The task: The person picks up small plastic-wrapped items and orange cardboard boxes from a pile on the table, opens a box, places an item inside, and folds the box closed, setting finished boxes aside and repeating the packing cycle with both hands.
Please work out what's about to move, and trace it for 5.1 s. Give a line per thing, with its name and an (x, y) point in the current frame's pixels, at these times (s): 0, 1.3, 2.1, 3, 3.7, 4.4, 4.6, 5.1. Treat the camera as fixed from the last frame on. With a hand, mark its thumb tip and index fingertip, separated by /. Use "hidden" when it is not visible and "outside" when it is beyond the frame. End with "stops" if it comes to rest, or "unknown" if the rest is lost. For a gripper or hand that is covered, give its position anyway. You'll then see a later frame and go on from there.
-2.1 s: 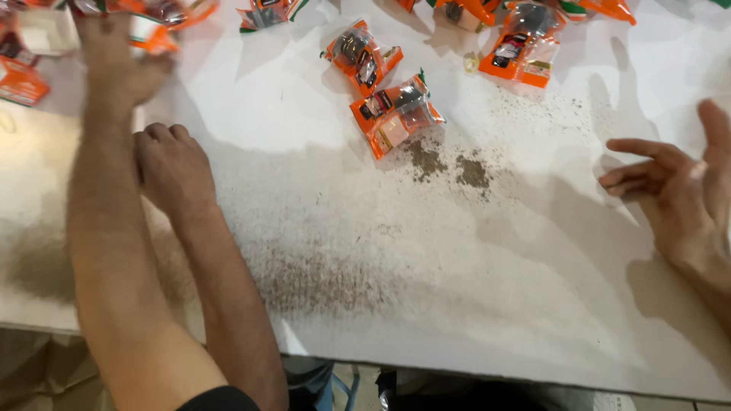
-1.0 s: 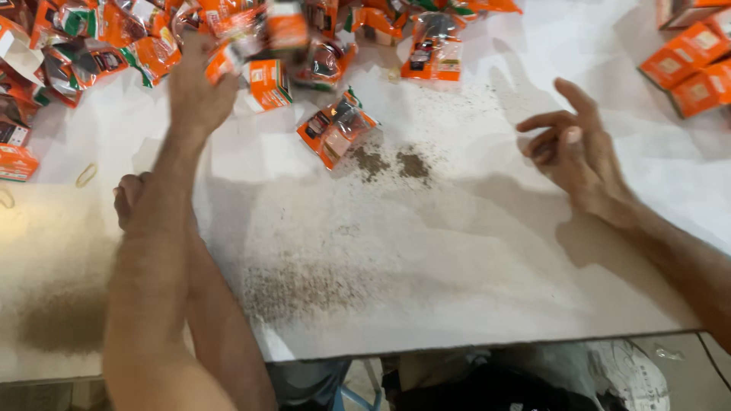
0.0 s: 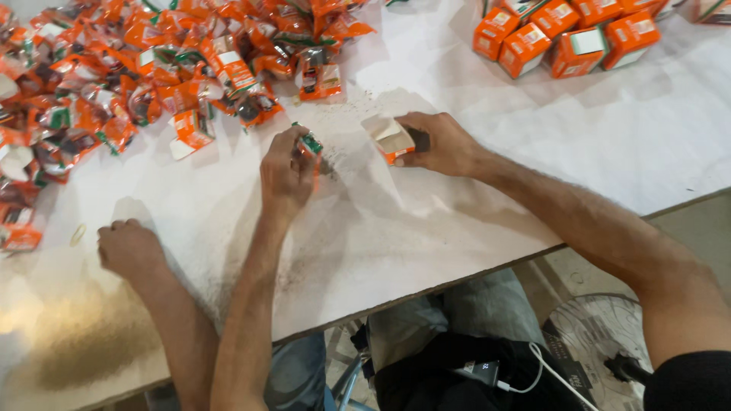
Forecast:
small orange cardboard box: (392, 139) (403, 137) (391, 147) (411, 105) (438, 50) stops
small orange cardboard box: (192, 131) (192, 131) (192, 131) (192, 131) (404, 120) (393, 142) (404, 144) (393, 138)
orange plastic-wrapped item: (306, 144) (402, 131) hidden hidden hidden hidden hidden hidden
orange plastic-wrapped item: (319, 75) (319, 75) (319, 75) (319, 75) (319, 75) (355, 135) (391, 139) (388, 135)
left hand: (312, 156)/(303, 134) (397, 124)/(396, 126) (397, 155)/(396, 133) (347, 136)/(319, 111) (356, 124)/(361, 80) (362, 144)/(358, 135) (388, 148)/(385, 130) (389, 124)/(374, 111)
right hand: (400, 164)/(397, 121) (414, 157)/(405, 110) (404, 162)/(412, 124) (431, 121)/(436, 62) (403, 143)/(403, 100) (397, 165)/(400, 125) (395, 167)/(397, 126) (396, 167)/(396, 119)

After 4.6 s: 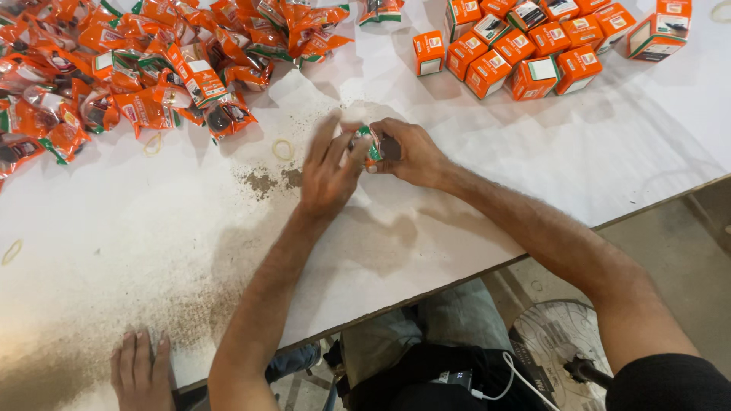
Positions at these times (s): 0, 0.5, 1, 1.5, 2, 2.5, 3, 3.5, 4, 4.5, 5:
small orange cardboard box: (375, 153) (364, 147) (359, 153) (364, 149) (368, 154) (388, 102) (435, 84) stops
small orange cardboard box: (196, 75) (196, 75) (196, 75) (196, 75) (196, 75) (196, 75) (271, 89) (351, 149) (367, 154) (357, 153) (353, 160)
orange plastic-wrapped item: (227, 116) (227, 116) (227, 116) (227, 116) (227, 116) (227, 116) (227, 116) (244, 127) (357, 157) (355, 149) hidden
left hand: (362, 154)/(359, 136) (361, 132)/(346, 120) (344, 131)/(356, 137) (365, 157)/(366, 134) (367, 165)/(362, 163) (324, 141)/(307, 119) (296, 105)/(260, 81) (248, 143)/(250, 112) (345, 165)/(348, 151) (354, 153)/(351, 146) (347, 150)/(350, 142)
right hand: (369, 174)/(369, 134) (369, 174)/(368, 127) (375, 169)/(361, 137) (372, 167)/(379, 112) (373, 175)/(376, 93) (391, 129)/(390, 82) (368, 154)/(374, 96) (357, 171)/(353, 133) (365, 177)/(354, 142) stops

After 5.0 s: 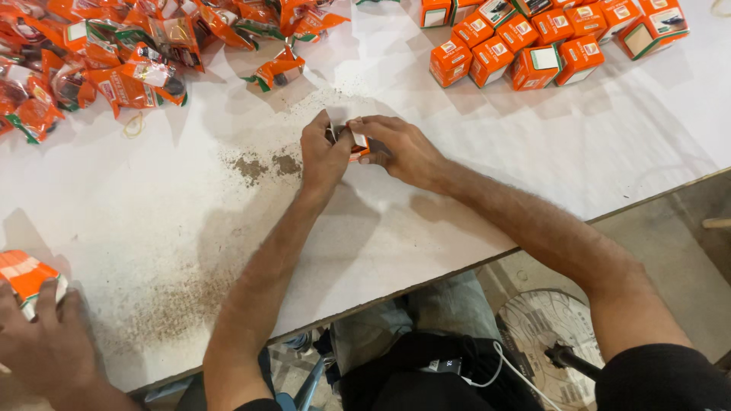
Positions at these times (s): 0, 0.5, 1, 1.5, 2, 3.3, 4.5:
small orange cardboard box: (356, 142) (356, 141) (360, 135) (409, 71) (449, 25) stops
small orange cardboard box: hidden hidden hidden hidden hidden outside (255, 96)
left hand: (349, 131)/(352, 123) (350, 129)/(351, 114) (357, 149)/(354, 140) (348, 154)/(343, 130) (218, 93)/(140, 77) outside (252, 110)/(252, 86)
right hand: (363, 160)/(355, 124) (363, 159)/(361, 127) (360, 159)/(375, 123) (399, 93)/(401, 52) (386, 121)/(380, 75) (412, 143)/(404, 112) (353, 149)/(358, 80)

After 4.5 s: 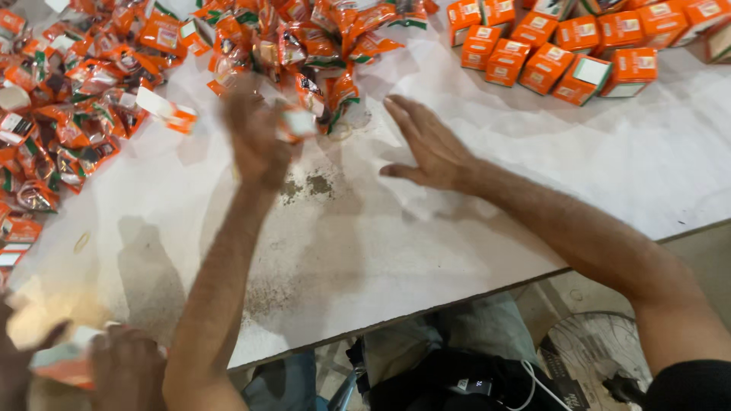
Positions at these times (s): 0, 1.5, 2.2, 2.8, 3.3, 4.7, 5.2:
small orange cardboard box: (295, 122) (399, 139) (389, 157) (393, 160) (396, 163) (482, 72) (482, 72)
small orange cardboard box: hidden hidden (243, 142) (243, 142) (243, 142) (397, 167) (385, 168)
left hand: (292, 134)/(291, 113) (390, 156)/(392, 141) (399, 144)/(398, 127) (393, 144)/(392, 145) (398, 178)/(397, 150) (382, 162)/(375, 148) (340, 151)/(322, 114)
right hand: (382, 169)/(387, 105) (392, 167)/(394, 133) (397, 176)/(393, 139) (411, 176)/(394, 146) (408, 177)/(414, 146) (395, 166)/(392, 127) (394, 189)/(383, 149)

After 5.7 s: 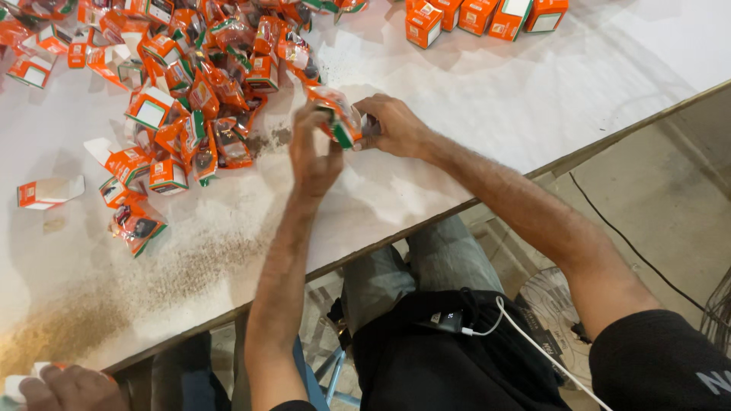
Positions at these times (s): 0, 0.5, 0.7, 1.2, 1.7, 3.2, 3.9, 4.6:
small orange cardboard box: (361, 128) (353, 119) (354, 117) (348, 127) (347, 129) (346, 126) (349, 122) (400, 40)
small orange cardboard box: (263, 72) (263, 72) (263, 72) (263, 72) (263, 72) (263, 72) (263, 72) (341, 93)
left hand: (336, 124)/(324, 109) (346, 124)/(340, 115) (344, 117)/(339, 114) (348, 104)/(344, 101) (342, 99)/(345, 99) (346, 130)/(344, 119) (350, 144)/(345, 126) (349, 114)/(356, 78)
right hand: (355, 151)/(357, 117) (351, 150)/(350, 111) (350, 147)/(347, 106) (352, 143)/(349, 94) (357, 144)/(346, 94) (352, 143)/(362, 107) (361, 139)/(347, 86) (354, 121)/(353, 80)

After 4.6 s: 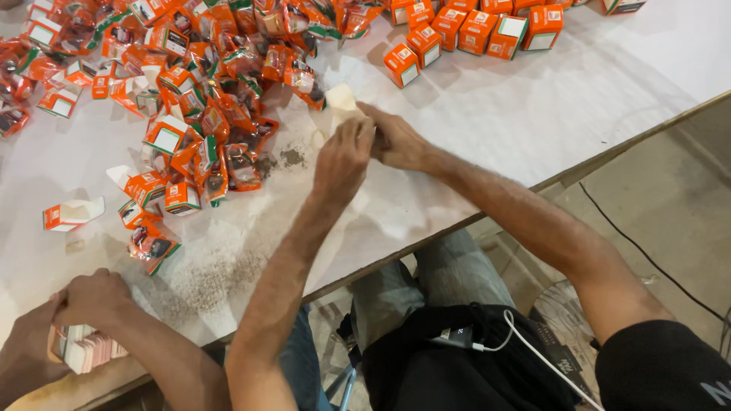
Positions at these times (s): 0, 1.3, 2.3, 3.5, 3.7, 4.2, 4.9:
small orange cardboard box: (348, 114) (374, 131) (375, 130) (368, 134) (364, 132) (370, 132) (397, 78)
small orange cardboard box: hidden (228, 278) (228, 278) (228, 278) (228, 278) (228, 278) (242, 233)
orange plastic-wrapped item: (304, 82) (349, 128) (370, 128) hidden hidden hidden hidden
left hand: (356, 134)/(362, 100) (354, 141)/(351, 128) (366, 119)/(362, 120) (367, 143)/(366, 119) (365, 144)/(360, 126) (368, 148)/(367, 142) (271, 234)/(233, 221)
right hand: (361, 139)/(360, 101) (371, 159)/(365, 128) (370, 155)/(364, 118) (370, 153)/(376, 118) (369, 153)/(379, 115) (366, 158)/(376, 115) (366, 127)/(360, 90)

